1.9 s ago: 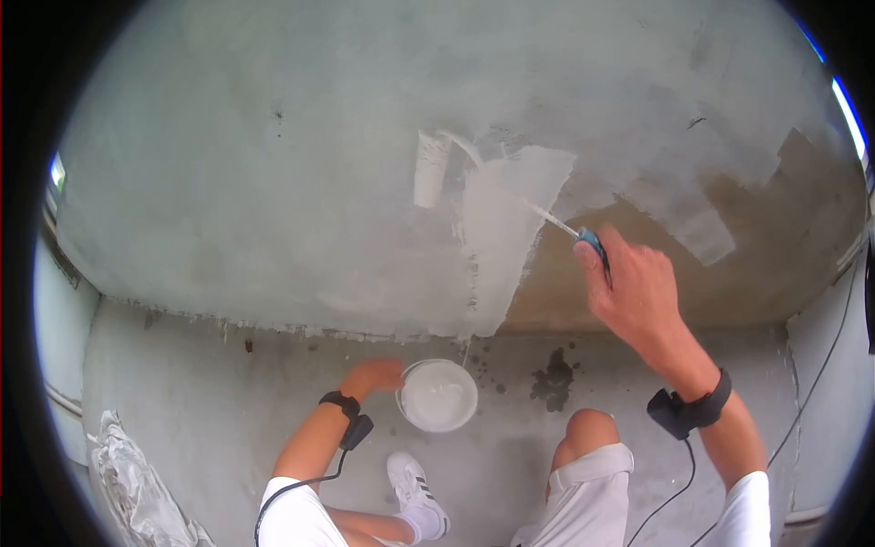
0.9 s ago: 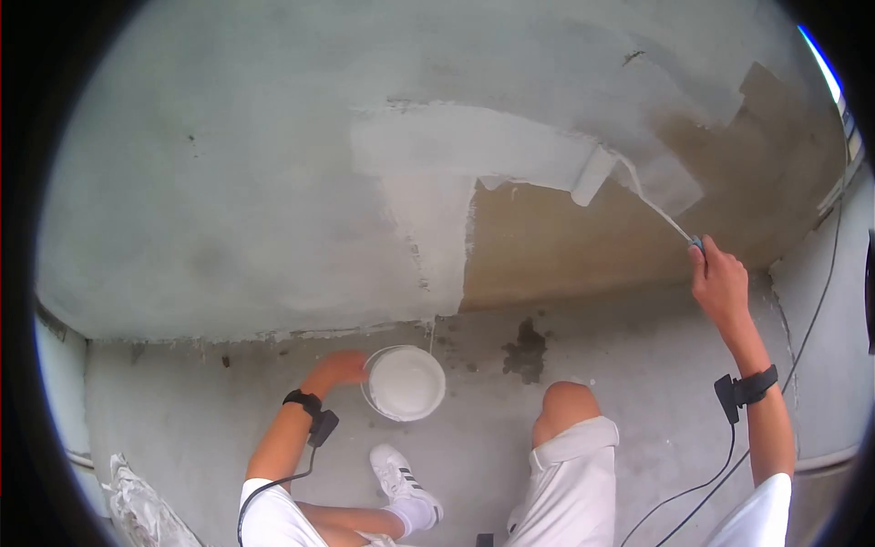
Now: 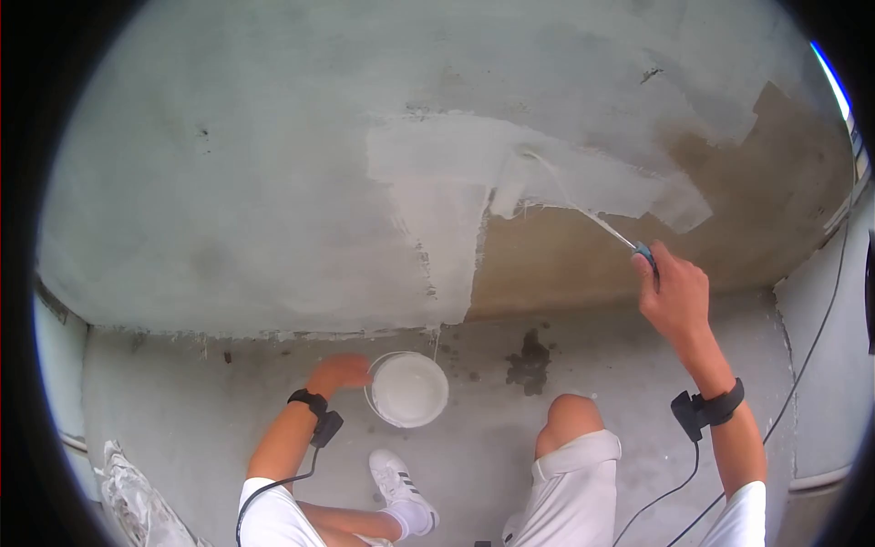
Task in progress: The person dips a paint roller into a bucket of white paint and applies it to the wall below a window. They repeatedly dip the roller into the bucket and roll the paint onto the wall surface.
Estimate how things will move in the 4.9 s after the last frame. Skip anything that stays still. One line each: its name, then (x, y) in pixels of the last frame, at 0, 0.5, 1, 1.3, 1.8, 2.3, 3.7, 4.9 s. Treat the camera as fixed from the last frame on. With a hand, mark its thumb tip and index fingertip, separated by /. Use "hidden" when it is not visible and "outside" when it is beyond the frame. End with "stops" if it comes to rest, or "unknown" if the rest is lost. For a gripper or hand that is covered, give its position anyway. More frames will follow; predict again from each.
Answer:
small paint roller with blue handle: (571, 202) (426, 210) (533, 224) (607, 238) (670, 260) (419, 265) (629, 277) (551, 280)
right hand: (641, 257)/(654, 268) (512, 237)/(531, 245) (607, 260)/(616, 259) (664, 282)/(672, 281) (702, 313)/(709, 321) (489, 294)/(507, 294) (667, 321)/(674, 326) (599, 310)/(612, 309)

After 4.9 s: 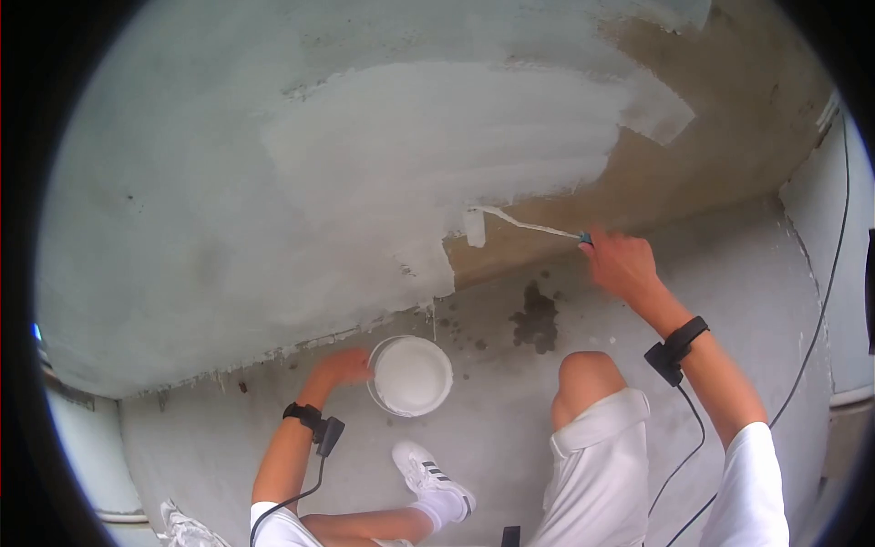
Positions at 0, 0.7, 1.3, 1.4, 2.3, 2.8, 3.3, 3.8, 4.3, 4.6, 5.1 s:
small paint roller with blue handle: (524, 226) (624, 230) (396, 316) (389, 308) (433, 296) (537, 273) (590, 262) (433, 305) (444, 305) (508, 289) (591, 262)
right hand: (585, 247)/(602, 242) (666, 275)/(675, 281) (438, 347)/(452, 350) (427, 343)/(439, 351) (462, 335)/(456, 353) (544, 317)/(531, 327) (589, 291)/(581, 307) (451, 340)/(455, 351) (460, 336)/(462, 350) (516, 324)/(514, 349) (587, 278)/(576, 300)

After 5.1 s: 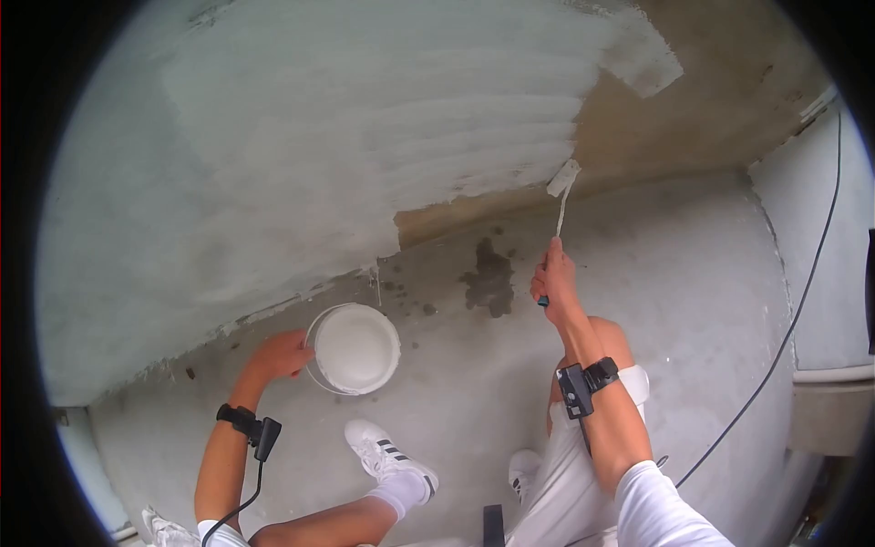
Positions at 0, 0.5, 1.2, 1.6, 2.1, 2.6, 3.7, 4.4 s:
small paint roller with blue handle: (561, 219) (391, 266) (386, 300) (391, 287) (360, 303) (371, 280) (554, 227) (470, 240)
right hand: (556, 237)/(542, 261) (417, 306)/(424, 322) (405, 322)/(417, 345) (411, 324)/(416, 335) (384, 327)/(394, 325) (413, 310)/(421, 301) (592, 271)/(599, 267) (516, 280)/(525, 276)

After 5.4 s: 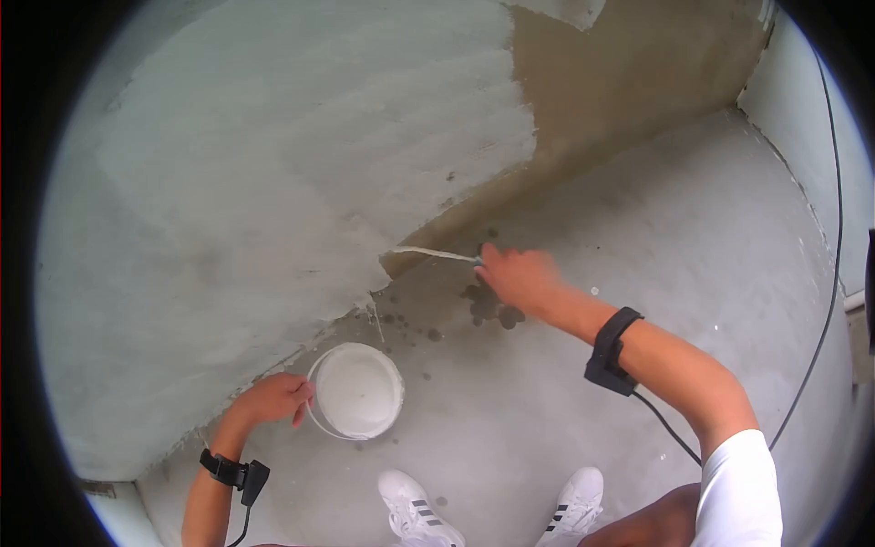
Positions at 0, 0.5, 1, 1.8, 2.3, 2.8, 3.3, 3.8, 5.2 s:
small paint roller with blue handle: (417, 250) (544, 198) (511, 217) (489, 231) (460, 238) (332, 321) (445, 253) (518, 225) (365, 317)
right hand: (482, 271)/(497, 262) (583, 248)/(594, 247) (556, 261)/(569, 261) (542, 270)/(556, 270) (519, 279)/(534, 276) (375, 343)/(388, 331) (506, 278)/(519, 270) (556, 274)/(568, 274) (399, 346)/(407, 333)

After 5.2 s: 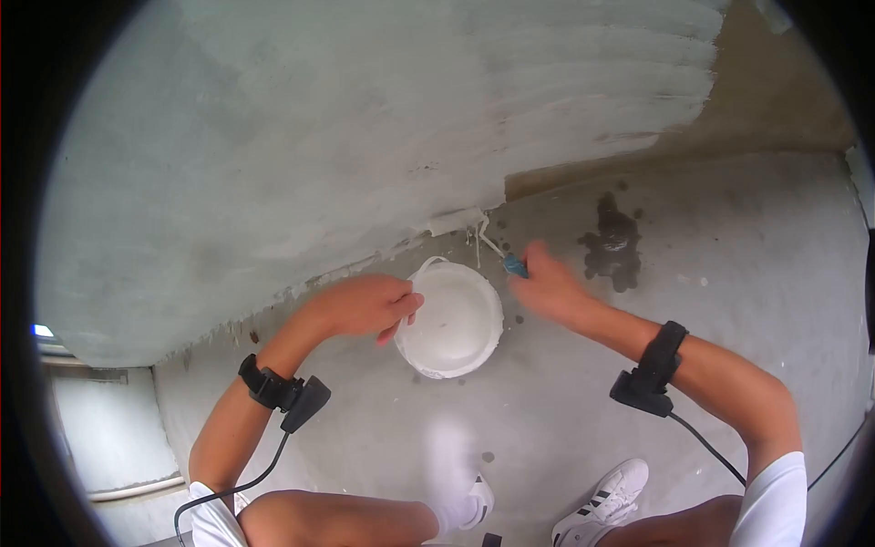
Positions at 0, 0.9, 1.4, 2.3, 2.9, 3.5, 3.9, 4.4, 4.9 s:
small paint roller with blue handle: (483, 235) (527, 223) (482, 236) (597, 210) (587, 215) (519, 254) (516, 230) (539, 220) (556, 216)
left hand: (418, 298)/(401, 322) (419, 299)/(404, 324) (425, 298)/(409, 322) (431, 298)/(413, 323) (432, 297)/(413, 324) (433, 297)/(414, 323) (426, 298)/(408, 324) (430, 311)/(412, 337) (420, 299)/(409, 328)
right hand: (515, 277)/(525, 266) (568, 284)/(571, 286) (521, 266)/(532, 275) (619, 262)/(621, 276) (607, 261)/(610, 284) (543, 285)/(544, 329) (529, 240)/(523, 270) (553, 241)/(548, 269) (585, 223)/(595, 248)

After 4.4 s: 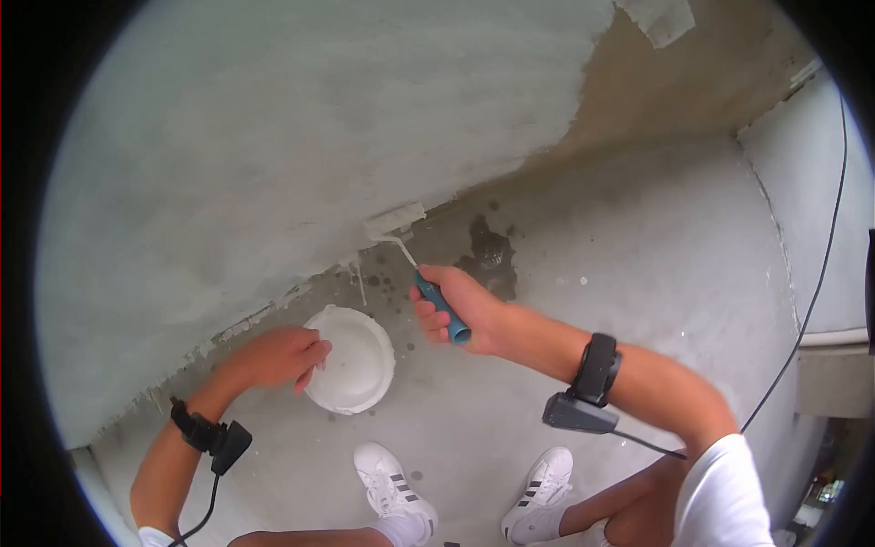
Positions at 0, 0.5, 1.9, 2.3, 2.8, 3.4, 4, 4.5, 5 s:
small paint roller with blue handle: (407, 253) (426, 246) (390, 266) (389, 266) (390, 266) (399, 269) (372, 298) (365, 285) (347, 277)
left hand: (326, 347)/(315, 373) (316, 337)/(311, 366) (304, 345)/(301, 374) (315, 348)/(310, 375) (317, 345)/(313, 373) (310, 334)/(307, 363) (298, 328)/(298, 353) (293, 335)/(292, 361) (286, 315)/(281, 309)
right hand: (422, 269)/(421, 294) (452, 249)/(464, 269) (408, 287)/(411, 310) (402, 291)/(407, 316) (406, 303)/(417, 337) (408, 293)/(413, 316) (394, 315)/(396, 340) (378, 293)/(379, 313) (388, 295)/(397, 319)

